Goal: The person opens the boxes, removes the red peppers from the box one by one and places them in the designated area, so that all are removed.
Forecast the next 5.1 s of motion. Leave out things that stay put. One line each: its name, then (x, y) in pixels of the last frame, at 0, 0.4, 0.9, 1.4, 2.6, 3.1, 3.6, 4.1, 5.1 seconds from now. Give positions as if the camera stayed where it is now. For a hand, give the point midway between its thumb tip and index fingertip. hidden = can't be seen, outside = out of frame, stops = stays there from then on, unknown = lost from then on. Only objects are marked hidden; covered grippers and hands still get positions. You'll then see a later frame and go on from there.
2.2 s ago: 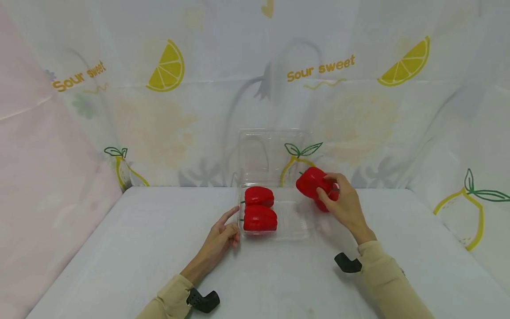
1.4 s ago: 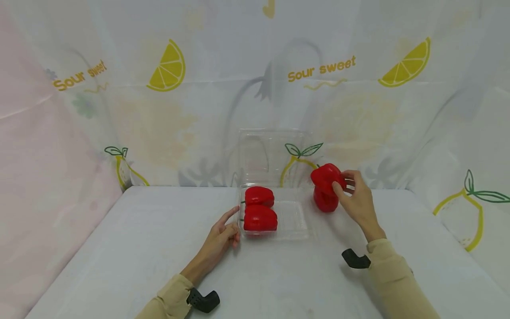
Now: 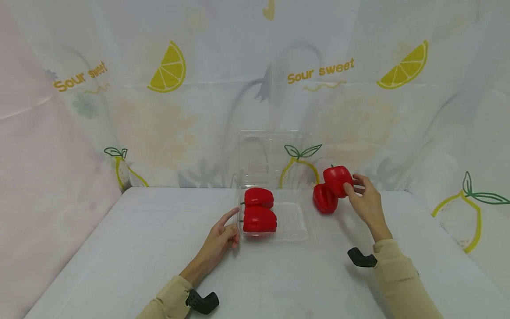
red bell pepper: (338, 181) (343, 181) (349, 182) (350, 191) (351, 195) stops
left hand: (234, 219) (234, 219) (234, 219) (233, 219) (227, 209) (229, 196) (232, 198) stops
right hand: (347, 179) (352, 179) (359, 182) (359, 191) (361, 197) (370, 196) (345, 184) (301, 196) (280, 210)

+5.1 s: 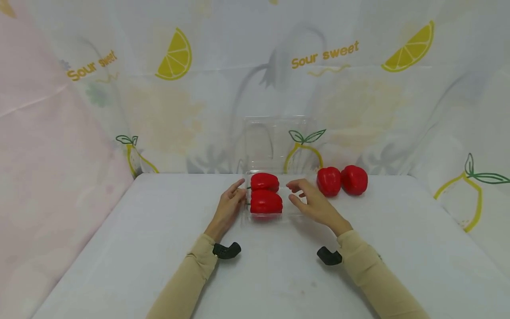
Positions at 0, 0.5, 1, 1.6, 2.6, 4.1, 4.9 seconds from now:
right hand: (284, 194) (270, 201) (268, 202) (268, 202) (268, 201) (272, 197) (276, 191)

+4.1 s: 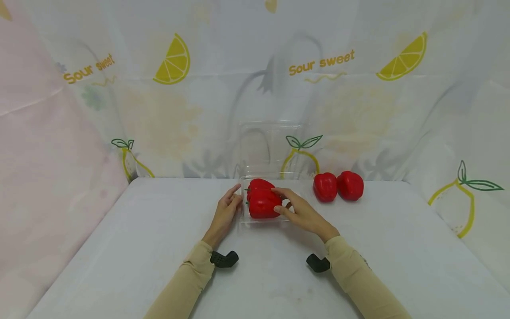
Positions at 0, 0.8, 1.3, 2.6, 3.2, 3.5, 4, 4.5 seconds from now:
red bell pepper: (265, 204) (268, 200) (271, 196) (296, 186) (313, 186) (319, 187) (327, 190) (331, 193)
right hand: (269, 201) (273, 196) (277, 193) (301, 187) (318, 187) (324, 188) (332, 192) (337, 198)

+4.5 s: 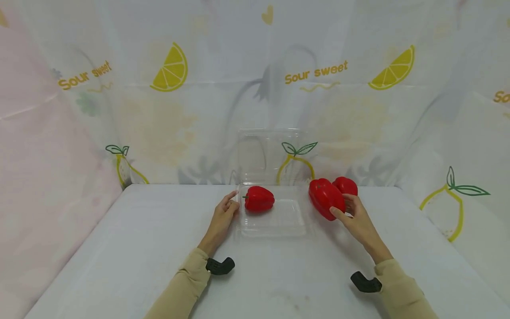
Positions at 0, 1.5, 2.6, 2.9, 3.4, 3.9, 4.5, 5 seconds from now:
red bell pepper: (327, 198) (331, 211) stops
right hand: (333, 203) (335, 213) (333, 215) (333, 214) (331, 215) (332, 214) (338, 204) (324, 205)

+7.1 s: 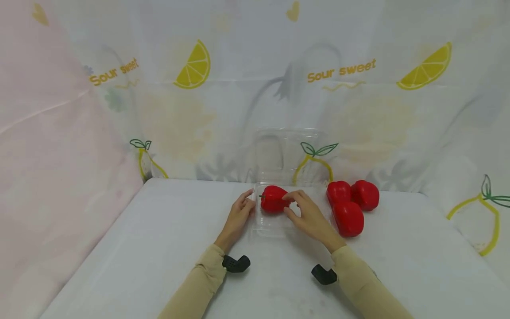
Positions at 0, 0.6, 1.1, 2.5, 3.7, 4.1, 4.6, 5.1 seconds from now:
red bell pepper: (275, 199) (274, 200) (273, 200) (285, 199) (306, 196) (313, 196) (325, 197) (332, 198)
right hand: (281, 207) (272, 196) (264, 195) (276, 195) (299, 192) (308, 190) (322, 186) (328, 188)

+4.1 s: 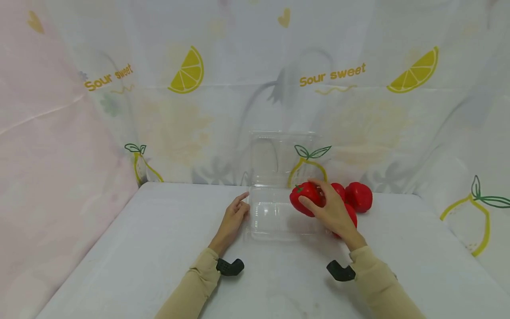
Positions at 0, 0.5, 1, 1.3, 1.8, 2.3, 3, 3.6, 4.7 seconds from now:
red bell pepper: (307, 198) (319, 199) (325, 200) (330, 199) (337, 198) (347, 198) (357, 199) (363, 201) (369, 211)
right hand: (301, 192) (315, 188) (321, 190) (327, 189) (336, 188) (348, 186) (358, 186) (367, 188) (370, 200)

